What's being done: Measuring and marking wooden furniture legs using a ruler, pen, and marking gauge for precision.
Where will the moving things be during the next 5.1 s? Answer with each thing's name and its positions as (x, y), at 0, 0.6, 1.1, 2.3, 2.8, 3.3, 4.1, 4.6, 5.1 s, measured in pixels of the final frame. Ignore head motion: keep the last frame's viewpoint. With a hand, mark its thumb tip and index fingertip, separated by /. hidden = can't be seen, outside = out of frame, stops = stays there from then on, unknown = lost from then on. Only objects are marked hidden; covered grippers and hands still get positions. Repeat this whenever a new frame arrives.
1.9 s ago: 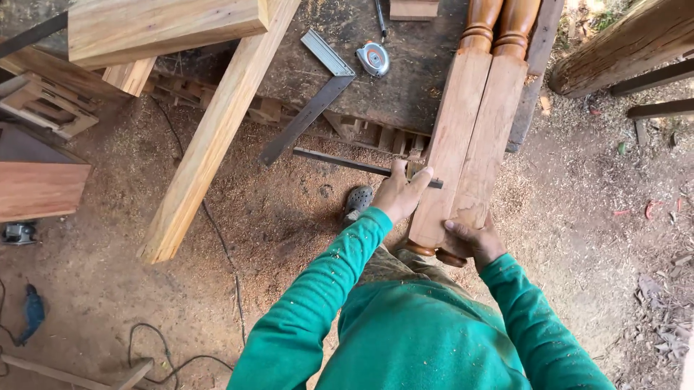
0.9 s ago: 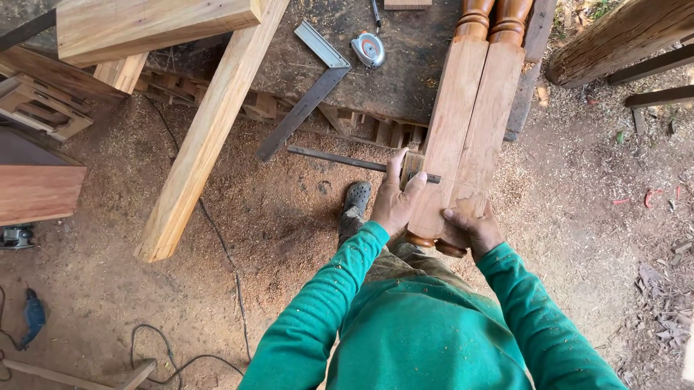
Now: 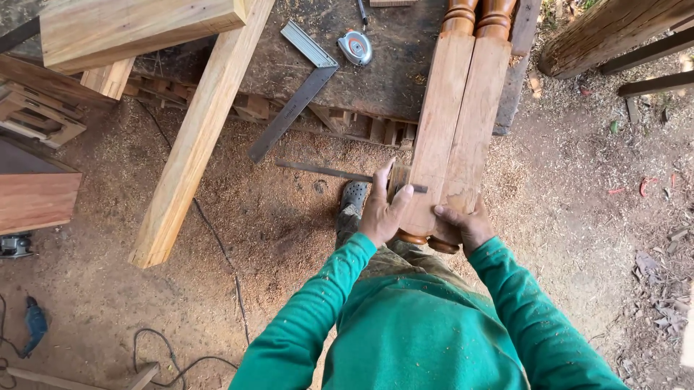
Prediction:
wooden marking gauge with dark beam: (369, 179) (364, 203) (361, 209) (364, 192) (366, 183) (351, 190) (349, 257) (379, 255) (365, 242)
turned wooden furniture leg: (442, 106) (442, 106) (442, 106) (442, 106) (442, 106) (442, 106) (442, 106) (442, 106) (416, 69)
left hand: (410, 182)/(395, 153) (407, 210)/(392, 180) (403, 218)/(388, 186) (410, 193)/(394, 169) (407, 187)/(391, 164) (399, 182)/(370, 165) (355, 220)/(346, 236) (363, 220)/(365, 242) (338, 214)/(348, 230)
right hand: (428, 211)/(452, 191) (429, 213)/(453, 193) (426, 212)/(451, 193) (426, 215)/(453, 194) (425, 219)/(450, 199) (423, 217)/(448, 199) (437, 180)/(441, 142) (435, 148)/(420, 107) (431, 129)/(393, 108)

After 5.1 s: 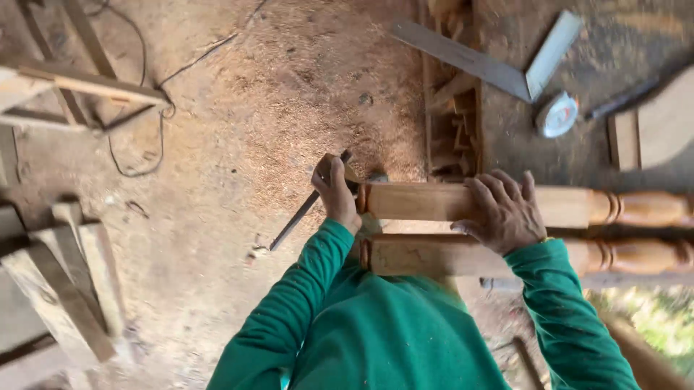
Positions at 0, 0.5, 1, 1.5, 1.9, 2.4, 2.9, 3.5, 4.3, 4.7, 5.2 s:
wooden marking gauge with dark beam: (318, 192) (343, 221) (407, 189) (408, 194) (413, 192) (404, 186) (393, 184) (366, 184) (364, 220) (360, 298) (324, 305)
metal try square: (499, 74) (499, 74) (499, 74) (499, 74) (499, 74) (499, 74) (499, 74) (499, 74) (499, 74) outside outside
turned wooden furniture leg: (520, 204) (541, 179) (498, 134) (451, 137) (445, 131) (444, 128) (439, 125) (447, 118) (452, 91) (465, 68) (465, 68)
left hand: (336, 157)/(323, 164) (362, 179)/(337, 187) (415, 134)/(393, 168) (403, 144)/(405, 168) (402, 142)/(406, 165) (393, 134)/(392, 157) (382, 138)/(378, 161) (360, 140)/(361, 158) (354, 183)/(347, 206) (342, 262)/(341, 276) (308, 268)/(307, 284)
right hand: (455, 226)/(470, 177) (473, 207)/(451, 153) (462, 172)/(441, 130) (460, 168)/(436, 127) (463, 166)/(440, 125) (464, 161)/(447, 125) (467, 162)/(447, 126) (472, 157)/(452, 122) (476, 139)/(456, 103) (407, 7)/outside (390, 39)/(357, 41)

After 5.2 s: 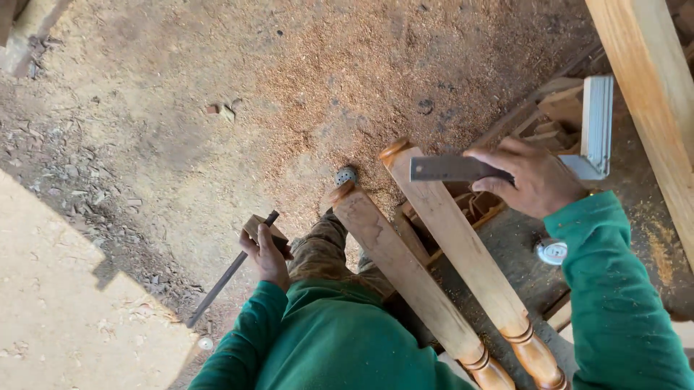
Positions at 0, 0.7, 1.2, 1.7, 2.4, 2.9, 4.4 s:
wooden marking gauge with dark beam: (244, 255) (251, 255) (253, 249) (255, 247) (256, 240) (260, 233) (260, 228)
metal try square: (531, 168) (537, 138) (551, 172) (552, 144) (551, 161) (559, 174) (566, 175)
left hand: (258, 225)/(249, 222) (273, 236)/(261, 230) (281, 232)/(265, 224) (284, 233)/(269, 224) (287, 228)/(272, 218) (290, 225)/(277, 214) (291, 222)/(277, 209)
right hand: (484, 180)/(470, 147) (494, 180)/(468, 157) (491, 178)/(495, 181) (463, 179)/(484, 177) (459, 193)/(485, 197) (466, 201)/(479, 203) (464, 201)/(480, 204)

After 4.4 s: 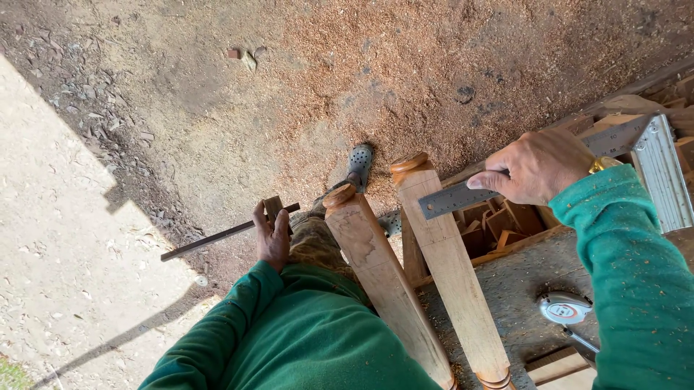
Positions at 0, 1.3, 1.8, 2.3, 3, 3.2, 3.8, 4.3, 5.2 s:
wooden marking gauge with dark beam: (248, 224) (251, 225) (240, 225) (232, 247) (236, 248) (246, 260) (292, 282) (279, 244) (279, 246)
metal try square: (602, 143) (603, 139) (635, 148) (645, 107) (565, 127) (561, 188) stops
turned wooden furniture leg: (402, 316) (402, 316) (402, 316) (402, 316) (402, 316) (402, 316) (345, 340) (347, 300) (363, 289)
left hand: (283, 215)/(265, 201) (285, 217)/(268, 203) (273, 212)/(255, 201) (255, 225)/(241, 219) (246, 229)/(243, 218) (263, 243)/(257, 226) (322, 269)/(303, 246) (307, 234)/(293, 212) (296, 230)/(296, 221)
right hand: (477, 180)/(493, 181) (476, 179)/(494, 177) (513, 163)/(549, 168) (545, 107)/(559, 102) (536, 159)/(547, 147) (361, 282)/(376, 256) (353, 278)/(370, 247) (352, 280)/(375, 249) (353, 289)/(374, 256)

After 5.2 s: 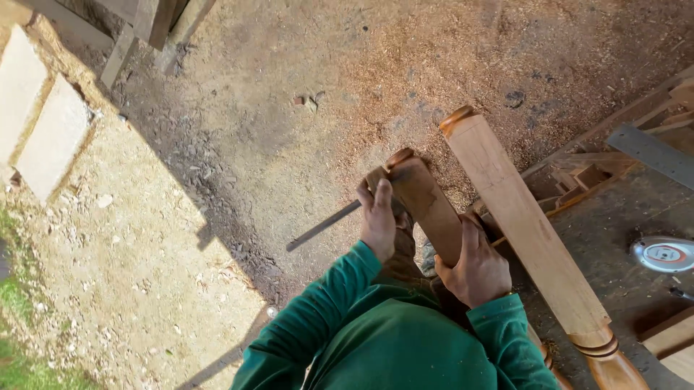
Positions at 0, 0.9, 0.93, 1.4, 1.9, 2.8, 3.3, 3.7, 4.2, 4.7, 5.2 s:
wooden marking gauge with dark beam: (358, 204) (408, 276) (409, 280) (431, 324) (445, 334) (477, 364) (466, 370) (457, 358) (485, 380) (496, 366) (440, 278)
turned wooden furniture leg: (455, 247) (521, 388) (521, 388) outside outside (509, 380) outside outside (510, 389) (511, 388) (511, 353)
left hand: (376, 182)/(374, 180) (413, 318)/(440, 282) (411, 321)/(439, 286) (405, 354)/(446, 339) (412, 369)/(451, 351) outside/(487, 381) outside/(469, 375) (416, 385)/(455, 361) outside/(482, 386) outside/(496, 372) (433, 317)/(470, 287)
right hand: (440, 259)/(463, 217) (444, 345)/(450, 329) (447, 349)/(451, 331) (457, 355)/(475, 322) (438, 375)/(461, 334) (443, 352)/(463, 318) (444, 373)/(465, 338) (444, 369)/(468, 333) (444, 362)/(467, 329) (446, 359)/(468, 325) (456, 313)/(467, 284)

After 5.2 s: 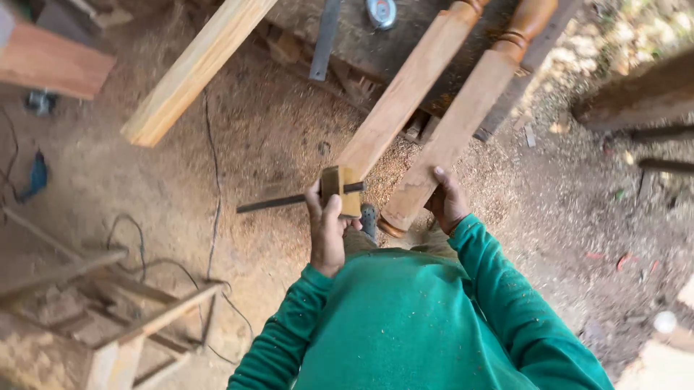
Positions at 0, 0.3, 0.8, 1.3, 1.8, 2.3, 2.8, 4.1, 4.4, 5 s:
wooden marking gauge with dark beam: (309, 196) (277, 286) (242, 304) (253, 336) (291, 313) (291, 315) (288, 310) (234, 293) (229, 282) (237, 285)
turned wooden furniture leg: (464, 114) (419, 142) (317, 120) (260, 198) (262, 258) (272, 250) (278, 247) (334, 156) (327, 149) (327, 149)
left hand: (335, 193)/(329, 175) (281, 272)/(281, 264) (231, 287)/(236, 285) (234, 322)/(252, 328) (272, 292)/(287, 302) (273, 296)/(288, 299) (269, 293)/(279, 299) (241, 262)/(226, 280) (239, 255)/(221, 269) (255, 261)/(239, 262)
right hand: (439, 169)/(424, 167) (397, 195)/(389, 199) (358, 175)/(322, 158) (288, 236)/(277, 233) (274, 281)/(268, 276) (282, 274)/(277, 261) (286, 273)/(283, 258) (352, 201)/(325, 184) (374, 196)/(373, 190) (364, 177)/(336, 185)

